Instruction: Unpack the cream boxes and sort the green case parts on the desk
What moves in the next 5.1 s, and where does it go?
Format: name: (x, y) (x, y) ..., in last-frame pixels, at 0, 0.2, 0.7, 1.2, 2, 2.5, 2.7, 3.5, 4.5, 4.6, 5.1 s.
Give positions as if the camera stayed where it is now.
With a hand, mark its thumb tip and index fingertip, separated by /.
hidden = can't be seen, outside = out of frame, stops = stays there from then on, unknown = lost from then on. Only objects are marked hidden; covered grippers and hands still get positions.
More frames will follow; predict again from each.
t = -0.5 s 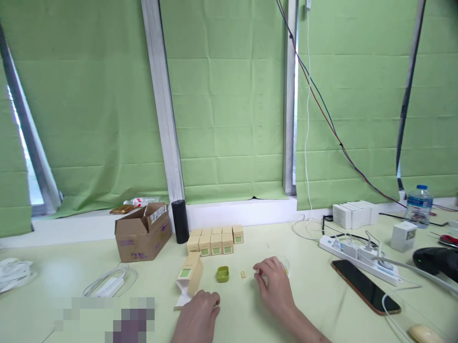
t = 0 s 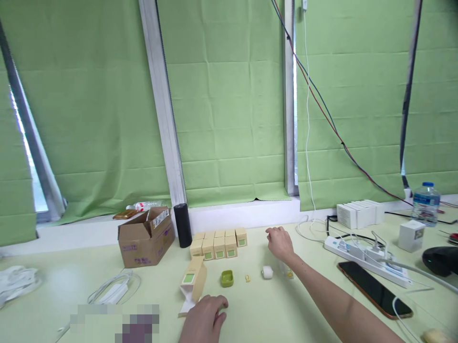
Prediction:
cream carton with green label: (241, 237) (241, 237) (241, 237) (241, 238) (255, 305) (257, 300) (260, 298) (252, 298) (259, 297) (261, 299) (260, 306)
left hand: (218, 315)/(226, 310) (219, 313)/(226, 311) (222, 312)/(228, 311) (221, 311)/(227, 311) (245, 333)/(253, 284) (237, 321)/(247, 300) (232, 313)/(240, 300) (250, 310)/(244, 282) (251, 311)/(254, 286) (252, 313)/(256, 287) (253, 317)/(261, 295)

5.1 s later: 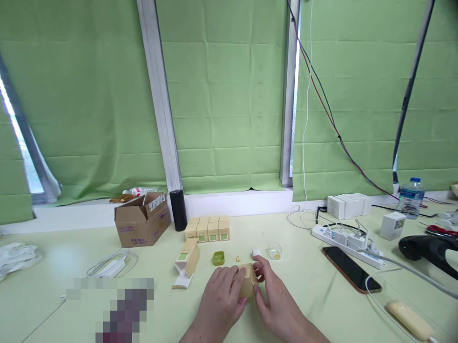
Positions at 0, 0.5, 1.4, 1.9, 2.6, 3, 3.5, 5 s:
cream carton with green label: (245, 280) (246, 281) (247, 276) (243, 272) (250, 267) (242, 267) (219, 255) (240, 249)
green case lid: hidden hidden (245, 275) (243, 272) (254, 267) (261, 265) (253, 284) (253, 287)
clear plastic case base: hidden hidden hidden hidden hidden (264, 276) (253, 297) (253, 299)
left hand: (239, 290)/(248, 272) (237, 292)/(244, 269) (237, 291)/(241, 261) (232, 285)/(237, 258) (237, 282)/(251, 264) (227, 277)/(241, 256) (214, 259)/(208, 242) (228, 261)/(231, 244)
right hand: (256, 288)/(252, 259) (258, 282)/(255, 258) (275, 274)/(258, 260) (265, 277)/(254, 271) (254, 271)/(254, 279) (270, 254)/(268, 263) (256, 272)/(255, 281) (246, 249)/(243, 258)

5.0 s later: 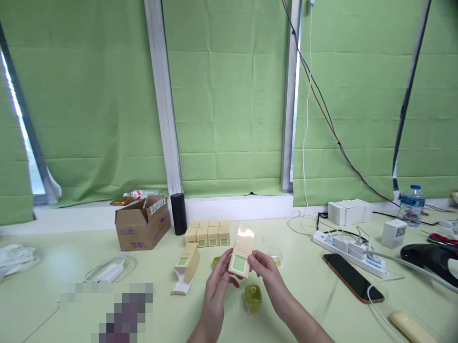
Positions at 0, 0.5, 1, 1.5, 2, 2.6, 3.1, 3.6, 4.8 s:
cream carton with green label: (241, 255) (240, 259) (238, 263) (242, 261) (242, 261) (243, 264) (248, 268) (240, 259) (203, 254)
left hand: (229, 267)/(232, 250) (235, 275)/(234, 253) (234, 277)/(231, 254) (243, 282)/(233, 257) (232, 275)/(235, 260) (245, 285)/(234, 259) (240, 276)/(242, 271) (232, 270)/(230, 272) (196, 253)/(197, 266)
right hand: (247, 256)/(244, 264) (246, 263)/(241, 260) (242, 267)/(243, 264) (249, 259)/(244, 263) stops

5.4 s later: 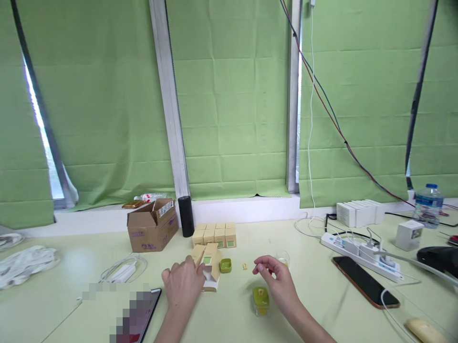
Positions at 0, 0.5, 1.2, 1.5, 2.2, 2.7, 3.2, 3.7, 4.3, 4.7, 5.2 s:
green case lid: (260, 295) (260, 295) (260, 295) (263, 294) (245, 270) (251, 266) (253, 269) (251, 270) (252, 276) (253, 276) (236, 267)
clear plastic case base: (261, 309) (261, 309) (261, 309) (263, 307) (249, 277) (254, 276) (258, 277) (254, 283) (246, 283) (255, 287) (251, 282)
cream carton with green label and white flaps: (196, 255) (188, 262) (187, 266) stops
left hand: (199, 264)/(194, 270) (209, 272)/(209, 257) (225, 268)/(225, 251) (260, 315)/(262, 279) (246, 278)/(247, 266) (239, 269)/(241, 265) (247, 281)/(245, 260) (251, 281)/(247, 262) (248, 291)/(249, 270) (247, 282)/(251, 270) (231, 263)/(230, 269)
right hand: (257, 261)/(255, 265) (262, 257)/(261, 260) (283, 244)/(280, 244) (275, 255)/(272, 256) (252, 299)/(249, 268) (256, 275)/(255, 260) (262, 268)/(253, 271) (254, 273)/(249, 279) (247, 284)/(252, 271) (249, 290)/(249, 272) (248, 292)/(249, 272)

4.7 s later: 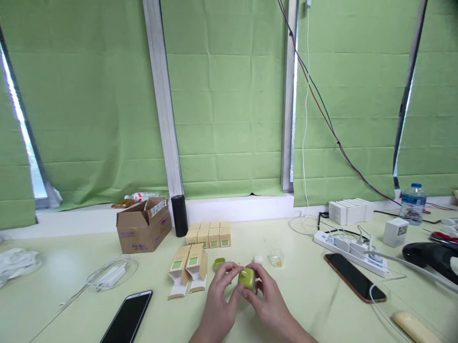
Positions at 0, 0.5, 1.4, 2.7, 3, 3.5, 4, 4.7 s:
green case lid: (246, 277) (228, 269) (219, 266) (219, 265) (221, 268) (231, 273) (242, 273) (246, 276)
clear plastic case base: (248, 288) (245, 282) (269, 250) (288, 256) stops
white rounded insert: hidden (236, 270) (225, 264) (226, 264) (227, 265) (235, 274) (242, 276) (241, 277)
left hand: (241, 282)/(245, 269) (224, 263)/(224, 269) (221, 266)/(217, 265) (220, 267)/(218, 265) (223, 268)/(221, 264) (234, 272)/(232, 266) (231, 280)/(233, 260) (233, 287)/(245, 266)
right hand: (242, 290)/(243, 272) (242, 292)/(242, 272) (276, 246)/(268, 254) (293, 260)/(289, 241) (278, 256)/(276, 238) (235, 292)/(231, 263) (244, 288)/(241, 264) (241, 288)/(242, 267)

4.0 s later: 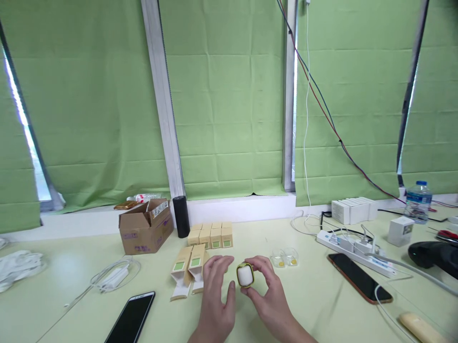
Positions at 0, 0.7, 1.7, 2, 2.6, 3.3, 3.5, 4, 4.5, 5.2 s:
green case lid: (245, 273) (249, 277) (253, 277) (252, 277) (251, 279) (255, 270) (266, 257) (278, 250) (279, 248) (286, 244)
white rounded insert: (245, 276) (244, 278) (248, 281) (250, 285) (242, 279) (222, 258) (223, 256) (251, 258) stops
left hand: (233, 281)/(235, 261) (236, 288)/(247, 266) (241, 286)/(254, 268) (242, 289)/(256, 272) (239, 284)/(246, 270) (218, 260)/(218, 252) (221, 256)/(221, 247) (252, 262)/(256, 254) (255, 264)/(255, 259) (263, 262)/(263, 258)
right hand: (247, 288)/(244, 265) (244, 289)/(244, 268) (251, 279)/(240, 266) (251, 278)/(241, 268) (248, 290)/(241, 268) (253, 277)/(254, 258) (265, 262)/(267, 247) (277, 251)/(279, 242) (278, 250)/(280, 241) (285, 246)/(287, 237)

